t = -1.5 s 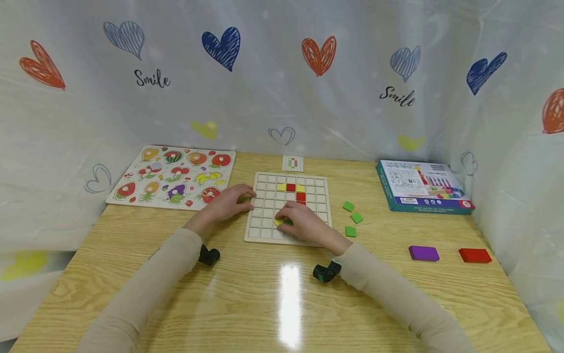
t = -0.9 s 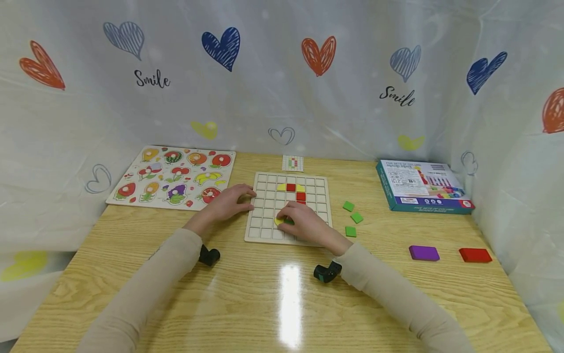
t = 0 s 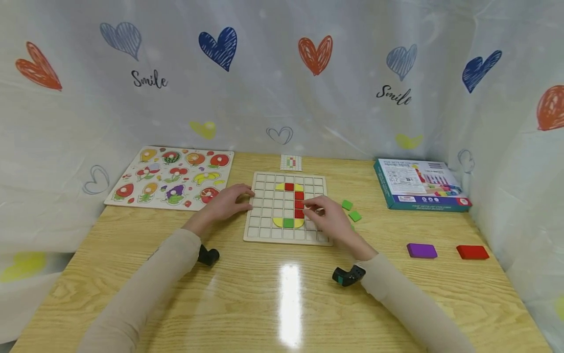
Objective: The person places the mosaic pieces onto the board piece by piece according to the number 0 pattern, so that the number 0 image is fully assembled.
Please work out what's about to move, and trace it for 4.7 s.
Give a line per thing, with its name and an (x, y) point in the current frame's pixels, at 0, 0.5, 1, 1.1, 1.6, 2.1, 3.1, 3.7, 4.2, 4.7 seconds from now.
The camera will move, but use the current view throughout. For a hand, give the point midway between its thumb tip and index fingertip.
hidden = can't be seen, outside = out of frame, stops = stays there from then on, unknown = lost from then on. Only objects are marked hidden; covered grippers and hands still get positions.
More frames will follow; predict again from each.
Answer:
green square tile: (354, 216) (354, 216) (355, 216) (355, 216) (353, 219) (356, 218) (343, 203) (312, 195) (293, 197) (283, 193)
right hand: (302, 208) (355, 208) (356, 216) (355, 217) (354, 219) (353, 219) (340, 204) (311, 195) (291, 197) (281, 192)

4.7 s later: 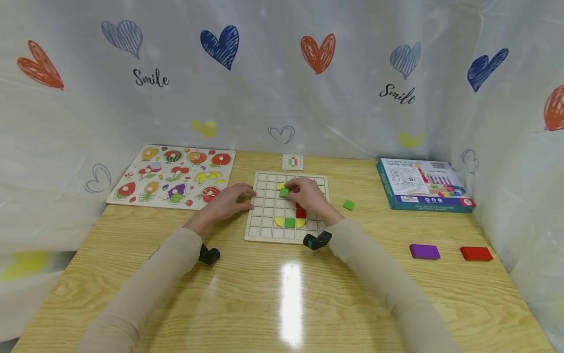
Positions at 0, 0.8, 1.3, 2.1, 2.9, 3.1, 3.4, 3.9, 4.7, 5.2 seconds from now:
right hand: (282, 191) (278, 194) (279, 194) (309, 194) (357, 207) (358, 208) (352, 205) (349, 206) (350, 207) (343, 203)

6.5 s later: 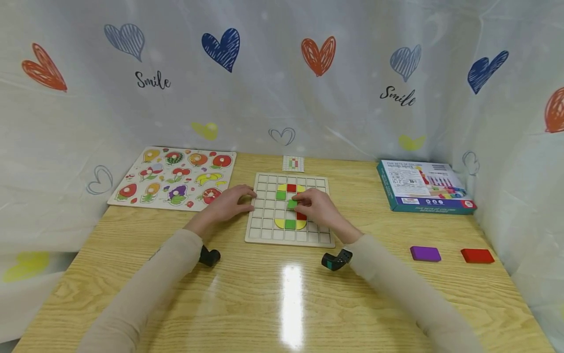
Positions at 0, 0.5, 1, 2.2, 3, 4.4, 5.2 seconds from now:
green square tile: (293, 205) (284, 204) stops
right hand: (291, 204) (283, 203) (280, 204) (280, 203) (318, 216) (352, 230) (350, 234)

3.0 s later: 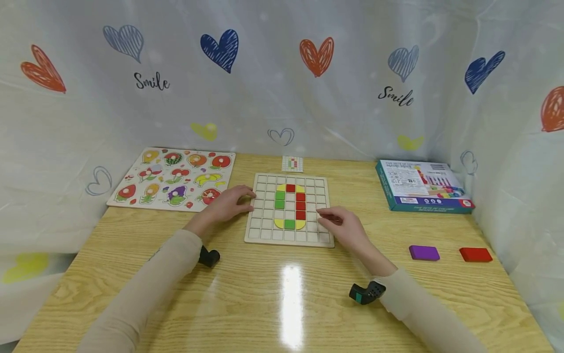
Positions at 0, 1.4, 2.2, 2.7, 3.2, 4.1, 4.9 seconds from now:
green square tile: hidden (351, 232) (350, 233) (350, 232) (350, 234) (336, 220) (300, 212)
right hand: (317, 216) (352, 230) (349, 234) (349, 234) (349, 234) (335, 220) (300, 212)

